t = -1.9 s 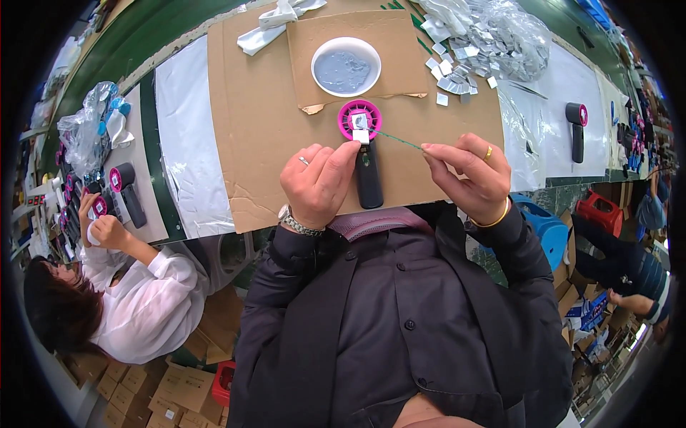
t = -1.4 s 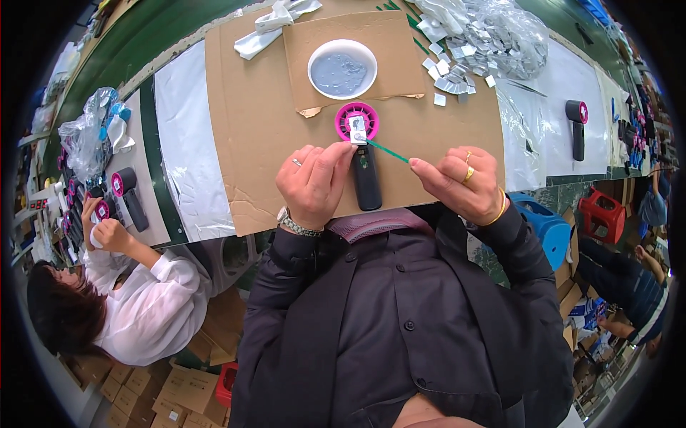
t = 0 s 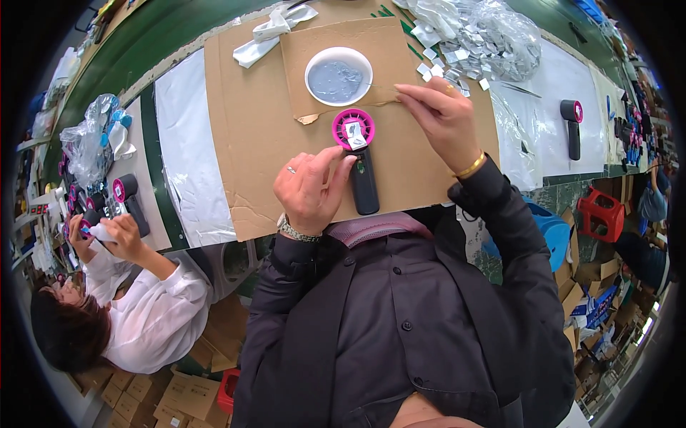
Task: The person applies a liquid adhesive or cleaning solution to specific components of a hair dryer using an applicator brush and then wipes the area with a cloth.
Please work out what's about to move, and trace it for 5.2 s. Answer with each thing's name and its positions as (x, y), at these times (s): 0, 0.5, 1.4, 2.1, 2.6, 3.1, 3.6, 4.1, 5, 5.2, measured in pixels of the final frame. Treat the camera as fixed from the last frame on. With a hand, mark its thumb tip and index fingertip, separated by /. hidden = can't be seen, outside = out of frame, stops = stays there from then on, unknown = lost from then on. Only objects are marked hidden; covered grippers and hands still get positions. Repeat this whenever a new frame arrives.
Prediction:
thin green applicator stick: (384, 98) (378, 91) (390, 91) (364, 89) stops
crumpled white wiping cloth: (435, 17) (435, 17) (435, 17) outside (302, 170) (290, 200) (252, 202) (267, 171) (308, 155) (309, 155)
left hand: (350, 160)/(337, 148) (255, 150)/(307, 126) (268, 26)/(253, 18) outside (286, 115)/(283, 120) (299, 185)/(267, 172) (241, 176)/(255, 181) (267, 142)/(260, 126) (338, 146)/(325, 108) (341, 145)/(328, 107)
right hand: (406, 101)/(405, 80) (410, 117)/(405, 98) (423, 118)/(421, 101) outside (317, 123)/(298, 100) (325, 173)/(305, 163) (382, 183)/(379, 173) (384, 157)/(392, 151) (367, 131)/(359, 123) (365, 127)/(356, 121)

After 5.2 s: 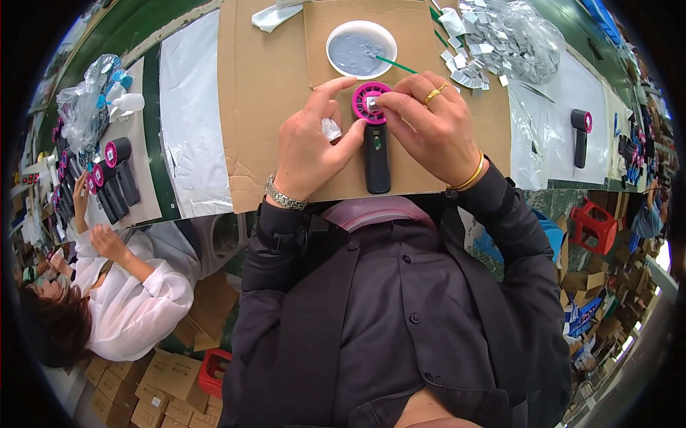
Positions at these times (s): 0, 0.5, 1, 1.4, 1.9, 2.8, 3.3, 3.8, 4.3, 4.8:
crumpled white wiping cloth: (330, 129) (335, 127) (340, 125) (341, 125) (340, 127) (342, 126) (342, 119) (343, 115) (317, 131) (366, 164)
left hand: (361, 124)/(352, 82) (365, 124)/(360, 83) (369, 122)/(368, 82) (370, 123)/(370, 85) (371, 125)/(371, 88) (370, 125)/(370, 86) (370, 113)/(369, 88) (369, 108)/(366, 89) (306, 88)/(324, 68) (349, 166)/(362, 132)
right hand: (390, 108)/(385, 100) (393, 105)/(388, 97) (392, 107)/(387, 94) (395, 108)/(391, 96) (393, 109)/(388, 91) (388, 112)/(390, 94) (389, 113)/(394, 104) (388, 114)/(392, 108) (399, 133)/(399, 108) (380, 176)/(382, 158)

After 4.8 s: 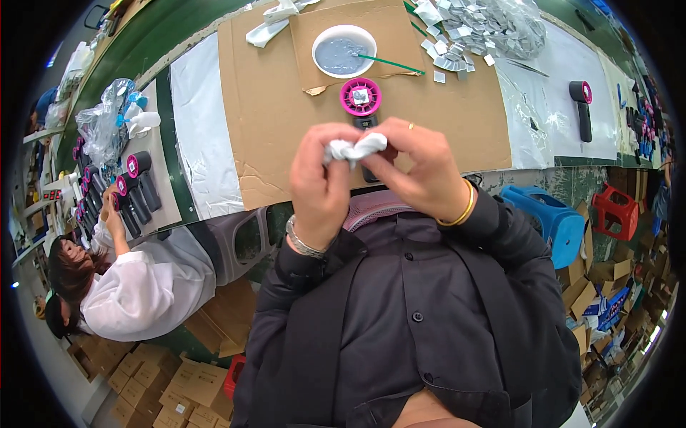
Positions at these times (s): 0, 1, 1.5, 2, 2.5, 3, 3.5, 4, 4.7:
crumpled white wiping cloth: (354, 149) (377, 160) (393, 165) (379, 168) (348, 141) (289, 147) (272, 176) (263, 150) (250, 109)
left hand: (338, 152)/(345, 119) (365, 162)/(366, 162) (372, 162)/(377, 154) (357, 149)/(362, 160) (309, 147)/(324, 136) (294, 161)/(289, 153) (218, 163)/(238, 157) (227, 176)/(231, 166) (224, 151)/(247, 135)
right hand: (367, 158)/(365, 139) (385, 171)/(387, 161) (408, 164)/(404, 158) (408, 151)/(395, 143) (383, 151)/(380, 128) (309, 138)/(300, 144) (279, 154)/(265, 161) (258, 153)/(255, 188) (273, 177)/(231, 168)

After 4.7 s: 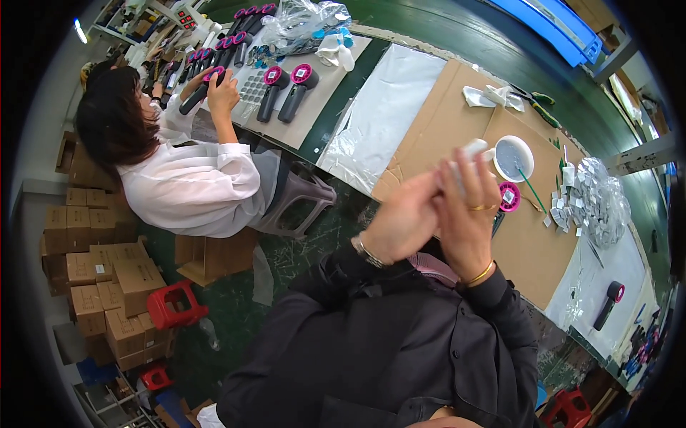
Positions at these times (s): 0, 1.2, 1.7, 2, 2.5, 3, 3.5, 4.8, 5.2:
black hair dryer with pink ring: (505, 207) (505, 207) (498, 216) (463, 168) (388, 131) (388, 131) (388, 131) (376, 127) (381, 136)
crumpled white wiping cloth: (473, 153) (541, 266) (534, 273) (530, 270) (521, 254) (504, 267) (448, 226) (421, 155) (406, 154)
left hand: (423, 153)/(451, 162) (474, 204)/(479, 180) (494, 228)/(490, 166) (456, 183)/(428, 122) (412, 141)/(401, 118) (509, 259)/(522, 240) (446, 213)/(447, 214) (351, 122)/(376, 132) (349, 129)/(376, 135)
right hand: (444, 202)/(437, 172) (547, 268)/(545, 249) (535, 272)/(536, 258) (531, 270)/(532, 257) (524, 251)/(529, 239) (515, 258)/(506, 257) (458, 218)/(453, 214) (419, 151)/(423, 145) (397, 174)/(393, 152)

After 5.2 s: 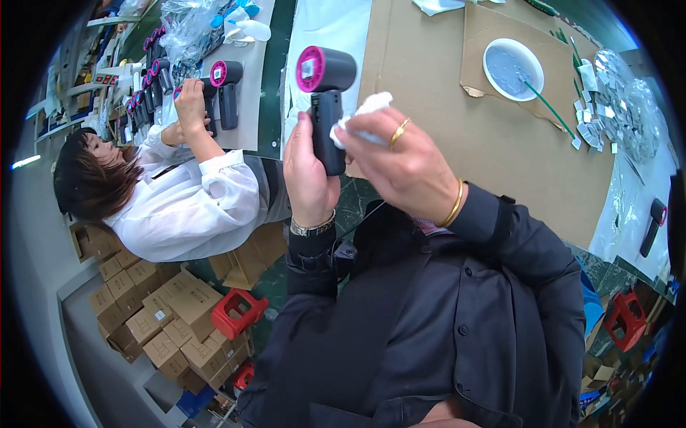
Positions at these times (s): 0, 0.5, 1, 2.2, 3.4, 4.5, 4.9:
black hair dryer with pink ring: (326, 105) (311, 95) (293, 89) stops
black hair dryer with pink ring: (654, 225) (654, 225) (654, 225) (654, 225) (654, 225) (543, 185) (514, 157)
crumpled white wiping cloth: (360, 118) (389, 124) (403, 121) (531, 194) (528, 160) (446, 169) (453, 159)
left hand: (287, 114)/(323, 102) (310, 104)/(317, 95) (306, 99)/(270, 88) (469, 168)/(487, 155) (535, 150)/(534, 152) (476, 152)/(477, 132) (481, 147)/(480, 113)
right hand: (359, 146)/(341, 126) (391, 131)/(380, 110) (426, 113)/(412, 98) (549, 190)/(535, 175) (628, 225)/(625, 212) (535, 203)/(571, 176) (493, 172)/(532, 148)

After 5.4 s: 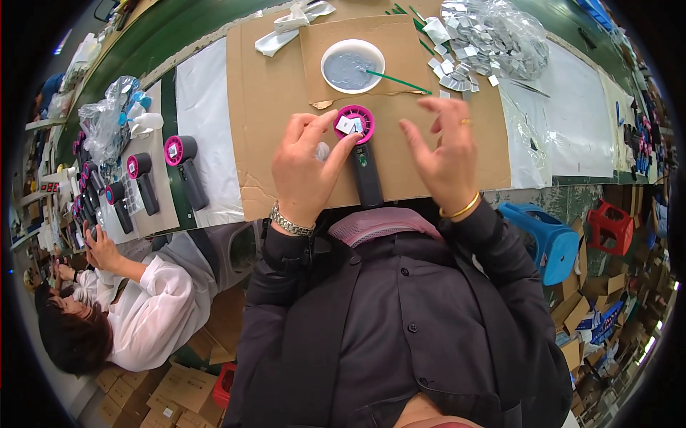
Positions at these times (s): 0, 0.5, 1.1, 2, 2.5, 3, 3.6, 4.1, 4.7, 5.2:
thin green applicator stick: (399, 81) (392, 76) (403, 72) (401, 69) (398, 69) (400, 65) (404, 64) (399, 65) (408, 64) (402, 110)
crumpled white wiping cloth: (322, 152) (345, 156) (291, 150) (289, 153) (289, 156) stops
left hand: (350, 135)/(336, 112) (364, 143)/(360, 129) (352, 157)/(364, 140) (359, 154)/(365, 136) stops
right hand: (400, 131)/(421, 97) (407, 88)/(409, 74) (415, 73)/(419, 74) (425, 66)/(418, 70) (422, 69)/(414, 74) (425, 67)/(415, 72) (421, 62)/(420, 65) (420, 67)/(414, 71) (444, 71)/(433, 76) (441, 111)/(431, 114)

